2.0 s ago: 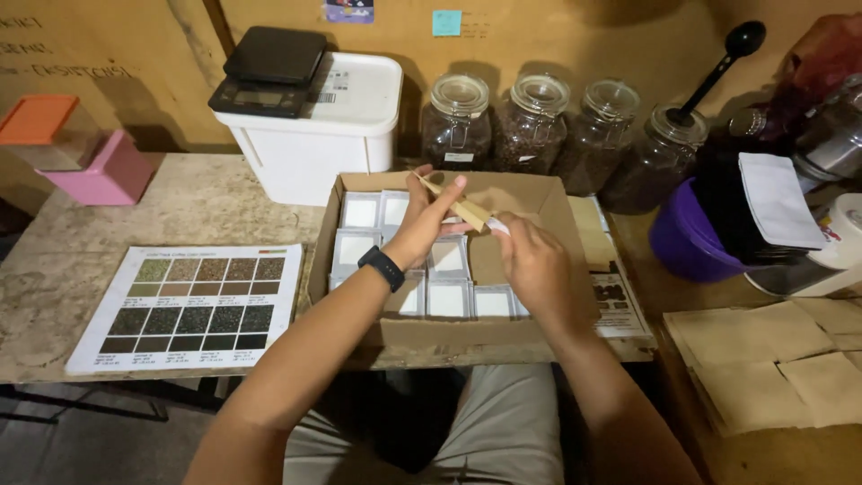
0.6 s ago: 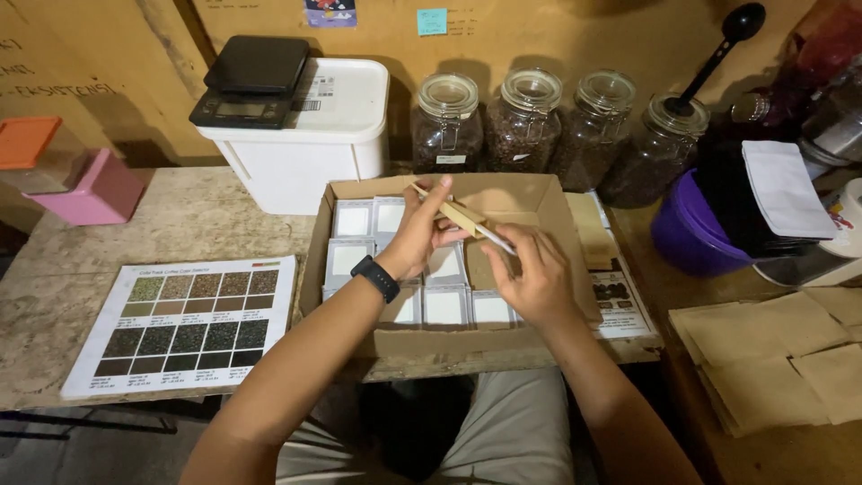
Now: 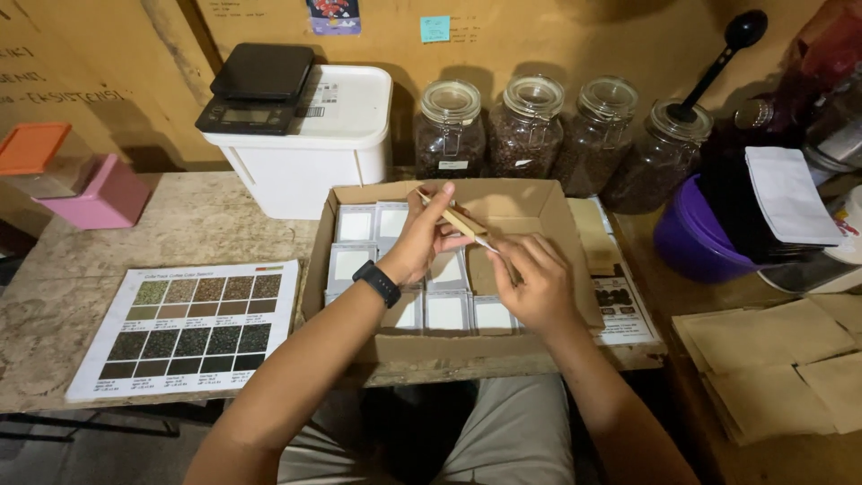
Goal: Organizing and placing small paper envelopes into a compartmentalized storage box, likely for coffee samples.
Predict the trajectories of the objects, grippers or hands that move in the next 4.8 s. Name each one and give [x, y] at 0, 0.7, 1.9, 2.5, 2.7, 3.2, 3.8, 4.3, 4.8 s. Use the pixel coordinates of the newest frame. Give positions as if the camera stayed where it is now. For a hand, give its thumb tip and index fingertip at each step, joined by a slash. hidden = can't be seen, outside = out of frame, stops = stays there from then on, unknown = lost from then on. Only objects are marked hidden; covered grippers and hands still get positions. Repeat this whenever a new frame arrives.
brown paper envelope: [455, 217] [463, 232] [496, 246] [468, 240] [465, 248] [452, 241] [466, 246] [468, 237] [468, 225]
left hand: [449, 184]/[439, 187] [455, 192]/[459, 192] [485, 272]/[484, 254] [474, 255]/[472, 247] [471, 263]/[470, 245] [471, 249]/[464, 228] [464, 247]/[464, 246] [473, 263]/[471, 251] [469, 267]/[468, 256]
right hand: [492, 250]/[491, 247] [471, 272]/[478, 249] [512, 242]/[535, 209] [485, 262]/[494, 247] [479, 269]/[496, 272] [470, 272]/[487, 284] [494, 248]/[499, 273] [472, 265]/[486, 286] [485, 260]/[495, 274]

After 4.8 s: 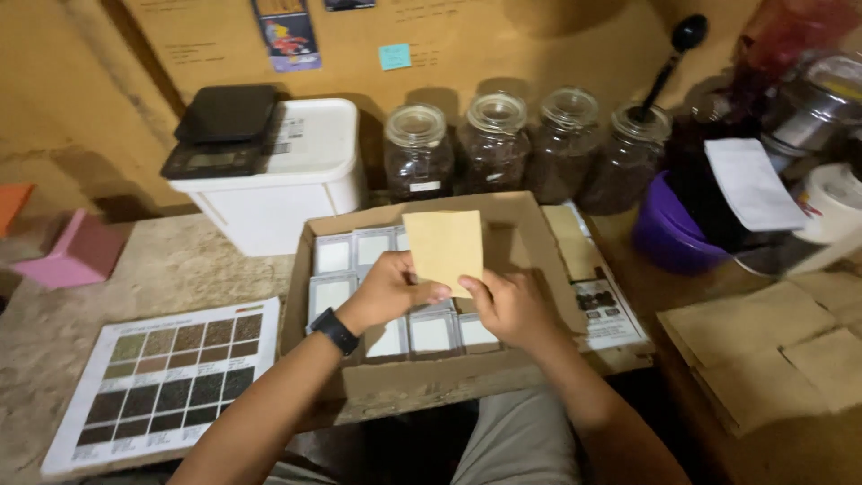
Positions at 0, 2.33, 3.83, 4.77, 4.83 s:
brown paper envelope: [444, 249] outside outside hidden hidden
brown paper envelope: [570, 240] [570, 240] [572, 239] [443, 252] [442, 251]
right hand: [466, 282]/[478, 295] outside [589, 260]/[578, 256] [472, 260]/[483, 230] [464, 267]/[465, 246]

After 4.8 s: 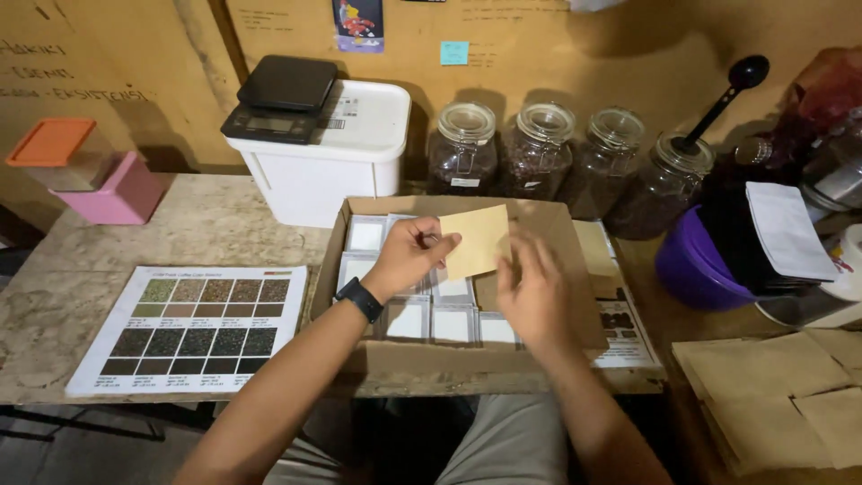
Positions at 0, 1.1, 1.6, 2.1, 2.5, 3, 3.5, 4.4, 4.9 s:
brown paper envelope: [474, 241] [464, 254] [465, 254] [465, 266] [471, 269] [459, 239] [468, 243] [471, 233] [476, 234]
left hand: [453, 241]/[452, 242] [474, 267]/[473, 264] [475, 275]/[471, 264] [473, 275]/[469, 270] [479, 278]/[478, 273] [484, 265]/[486, 263] [466, 207]/[474, 217] [480, 205]/[462, 192] [479, 195]/[470, 184]
right hand: [497, 258]/[502, 238] [464, 285]/[470, 264] [471, 283]/[470, 264] [479, 278]/[469, 270] [490, 273]/[487, 271] [496, 272]/[486, 254] [489, 266]/[486, 260] [483, 271]/[469, 242] [481, 274]/[472, 252]

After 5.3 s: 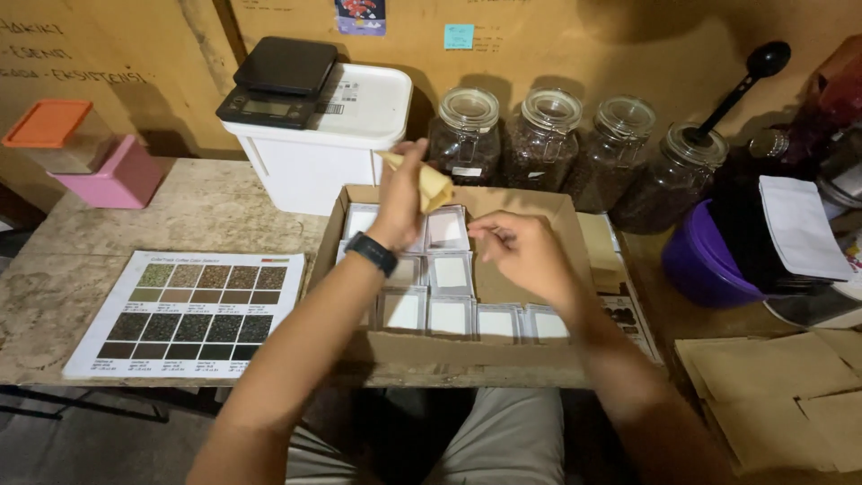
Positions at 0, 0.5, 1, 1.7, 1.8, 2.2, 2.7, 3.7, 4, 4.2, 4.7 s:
brown paper envelope: [423, 182] [426, 203] [425, 208] [421, 198] [421, 197] [431, 195] [431, 196] [444, 201] [452, 194] [460, 191] [433, 196]
white drip coffee filter packet: [451, 272] [451, 272] [452, 269] [473, 244] [478, 239] [486, 237] [485, 235] [489, 237] [486, 234] [507, 211] [480, 205]
left hand: [426, 141]/[415, 147] [431, 168]/[428, 169] [435, 174]/[430, 172] [437, 172]/[420, 161] [435, 169]/[414, 159] [458, 186]/[421, 164] [459, 187]/[420, 165] [476, 203]/[438, 169] [472, 194]/[433, 166] [465, 183]/[420, 168] [441, 173]/[421, 171]
right hand: [486, 239]/[470, 229] [456, 287]/[451, 255] [456, 293]/[451, 257] [467, 233]/[468, 219] [471, 228]/[471, 212] [484, 218]/[484, 207] [484, 216]/[484, 209] [489, 220]/[493, 201] [484, 214]/[498, 188] [493, 207]/[509, 178] [477, 213]/[481, 205]

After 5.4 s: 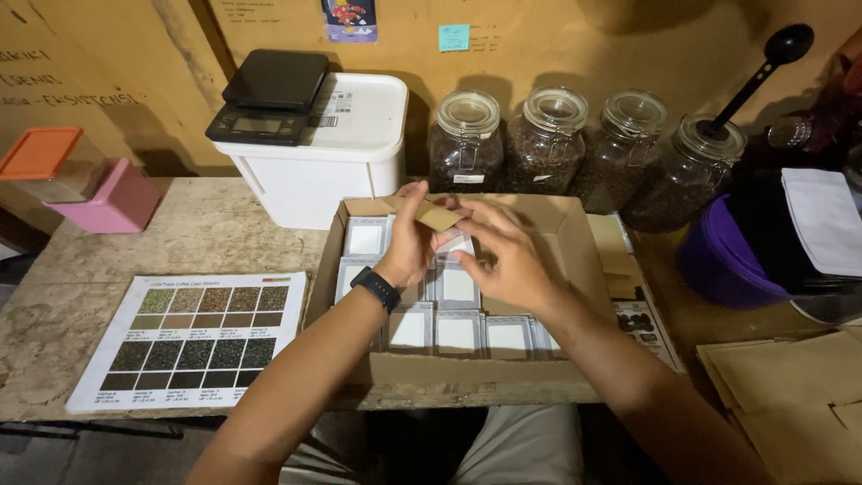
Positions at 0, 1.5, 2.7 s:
brown paper envelope: [430, 213] [479, 224] [487, 230]
left hand: [423, 181]/[423, 183] [492, 236]/[480, 217] [486, 232]/[488, 224]
right hand: [456, 251]/[459, 229] [500, 214]/[521, 181] [507, 206]/[517, 231]

